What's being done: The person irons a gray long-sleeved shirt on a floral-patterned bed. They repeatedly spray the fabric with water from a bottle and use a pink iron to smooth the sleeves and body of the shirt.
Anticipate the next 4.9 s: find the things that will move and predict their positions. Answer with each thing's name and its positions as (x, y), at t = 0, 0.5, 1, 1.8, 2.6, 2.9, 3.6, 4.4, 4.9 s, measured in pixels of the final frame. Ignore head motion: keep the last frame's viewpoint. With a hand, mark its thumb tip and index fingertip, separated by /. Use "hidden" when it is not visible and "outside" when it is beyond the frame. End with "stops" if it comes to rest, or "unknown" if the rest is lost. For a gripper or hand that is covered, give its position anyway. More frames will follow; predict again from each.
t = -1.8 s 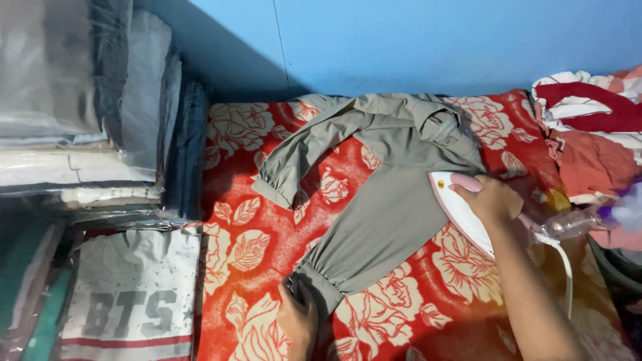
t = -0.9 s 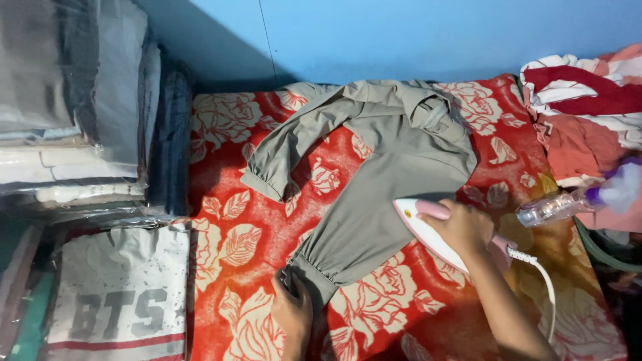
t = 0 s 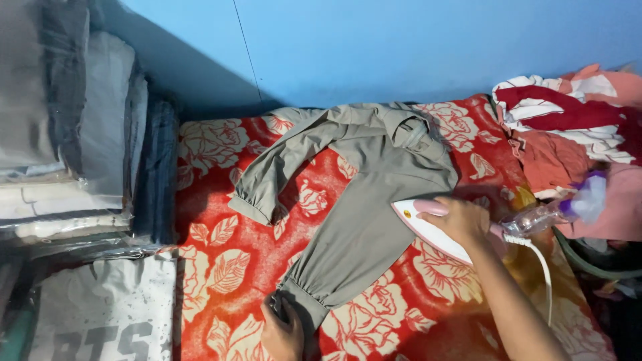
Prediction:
pink and white iron: (444, 227) (404, 207) (394, 201) (430, 202) (387, 204) (381, 229) (424, 207) (464, 291) (455, 282)
left hand: (284, 302)/(272, 295) (289, 306)/(275, 299) (290, 307)/(276, 300) (290, 305)/(277, 298) (287, 303)/(275, 298) (287, 301)/(274, 295) (287, 299)/(274, 293) (260, 230)/(250, 230) (239, 197)/(227, 199)
right hand: (418, 217)/(435, 201) (375, 202)/(390, 182) (361, 193)/(376, 177) (400, 196)/(417, 178) (354, 200)/(368, 181) (347, 236)/(357, 214) (392, 192)/(415, 184) (443, 262)/(451, 252) (429, 163)/(429, 165)

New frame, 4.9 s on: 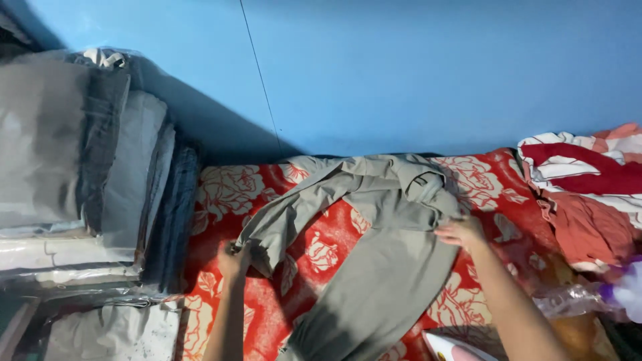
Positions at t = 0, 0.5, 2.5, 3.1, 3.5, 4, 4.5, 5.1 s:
gray long-sleeved shirt: (389, 223) (455, 164) (380, 202) (394, 237) (395, 244) (391, 253) (389, 253) (389, 265)
clear spray bottle with purple and white top: (594, 296) (594, 296) (594, 296) (594, 296) (594, 296) (594, 296) (596, 338) outside
left hand: (251, 241)/(239, 241) (202, 301)/(191, 310) (149, 314)/(151, 316) (231, 349)/(225, 357) (262, 354)/(223, 353) outside/(303, 353) outside outside/(238, 353)
right hand: (447, 220)/(448, 222) (598, 121)/(600, 111) (546, 174)/(528, 163) (471, 281)/(455, 267) (475, 294)/(464, 282) (635, 313)/outside (590, 303)/(600, 275) outside

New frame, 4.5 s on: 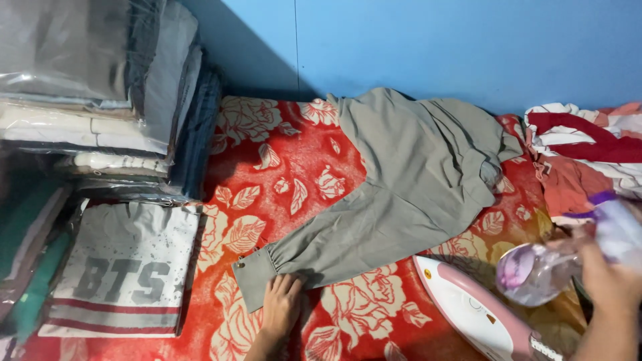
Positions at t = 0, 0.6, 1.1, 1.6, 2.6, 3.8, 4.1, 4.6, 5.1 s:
pink and white iron: (471, 307) (471, 307) (471, 307) (471, 307) (444, 255) (415, 239) (404, 229) (392, 228) (390, 226)
clear spray bottle with purple and white top: (572, 259) (438, 332) (424, 340) (573, 263) (558, 257) stops
left hand: (301, 291)/(303, 280) (271, 283)/(256, 263) (239, 285)/(232, 268) (262, 272)/(232, 267) (240, 262)/(233, 272) stops
right hand: (572, 233)/(583, 212) (419, 301)/(421, 284) (411, 319)/(426, 306) (602, 234)/(630, 252) (421, 221)/(450, 240) (401, 214)/(418, 218) (389, 204)/(406, 213) (376, 206)/(394, 209) (371, 203)/(391, 208)

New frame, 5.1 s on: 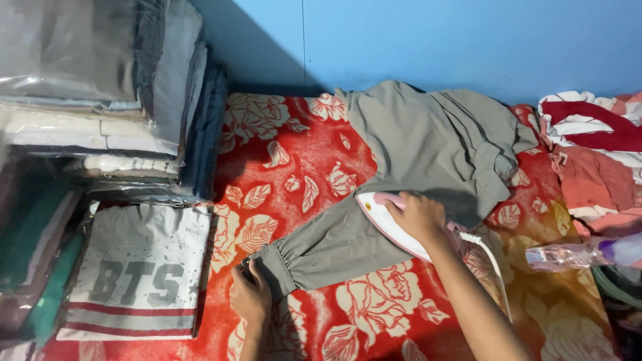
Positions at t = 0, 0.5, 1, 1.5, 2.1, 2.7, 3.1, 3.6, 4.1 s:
pink and white iron: (405, 224) (406, 217) (405, 218) (408, 222) (410, 223) (380, 209) (375, 210) (407, 229) (431, 243)
right hand: (384, 200)/(406, 204) (388, 192)/(409, 196) (386, 194)/(407, 198) (394, 202)/(406, 202) (398, 204)/(423, 214) (364, 190)/(388, 196) (358, 189)/(384, 192) (391, 209)/(417, 213) (417, 223)/(443, 231)

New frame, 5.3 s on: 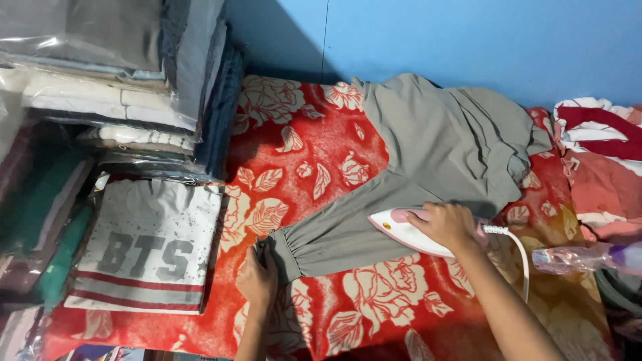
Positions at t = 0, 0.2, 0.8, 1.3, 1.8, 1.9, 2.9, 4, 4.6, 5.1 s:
pink and white iron: (426, 231) (413, 228) (348, 236) (403, 218) (387, 228) (386, 226) (351, 237) (394, 224) (408, 225) (352, 236)
right hand: (405, 218)/(428, 216) (395, 220)/(413, 215) (321, 238)/(345, 227) (382, 209)/(405, 208) (367, 226)/(387, 218) (366, 221)/(384, 215) (323, 240)/(349, 231) (371, 218)/(392, 213) (385, 218)/(405, 214) (324, 236)/(350, 228)

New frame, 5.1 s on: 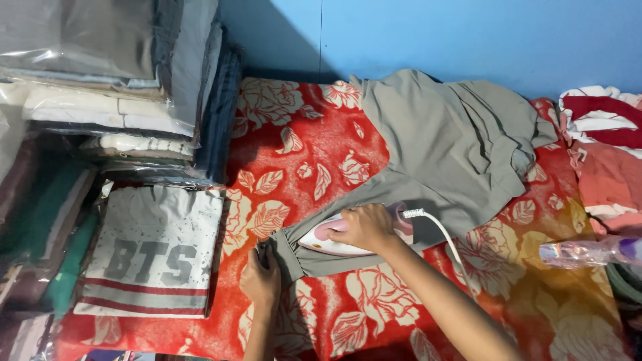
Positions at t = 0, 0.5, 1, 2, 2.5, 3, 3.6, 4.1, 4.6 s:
pink and white iron: (354, 233) (404, 219) (395, 227) (402, 224) (416, 224) (356, 241) (442, 228) (429, 249) (376, 259)
right hand: (327, 233)/(352, 225) (377, 211)/(401, 206) (371, 223)/(391, 217) (375, 217)/(398, 211) (390, 216)/(413, 214) (330, 243)/(353, 232) (420, 211)/(443, 215) (409, 249)/(428, 240) (347, 266)/(374, 255)

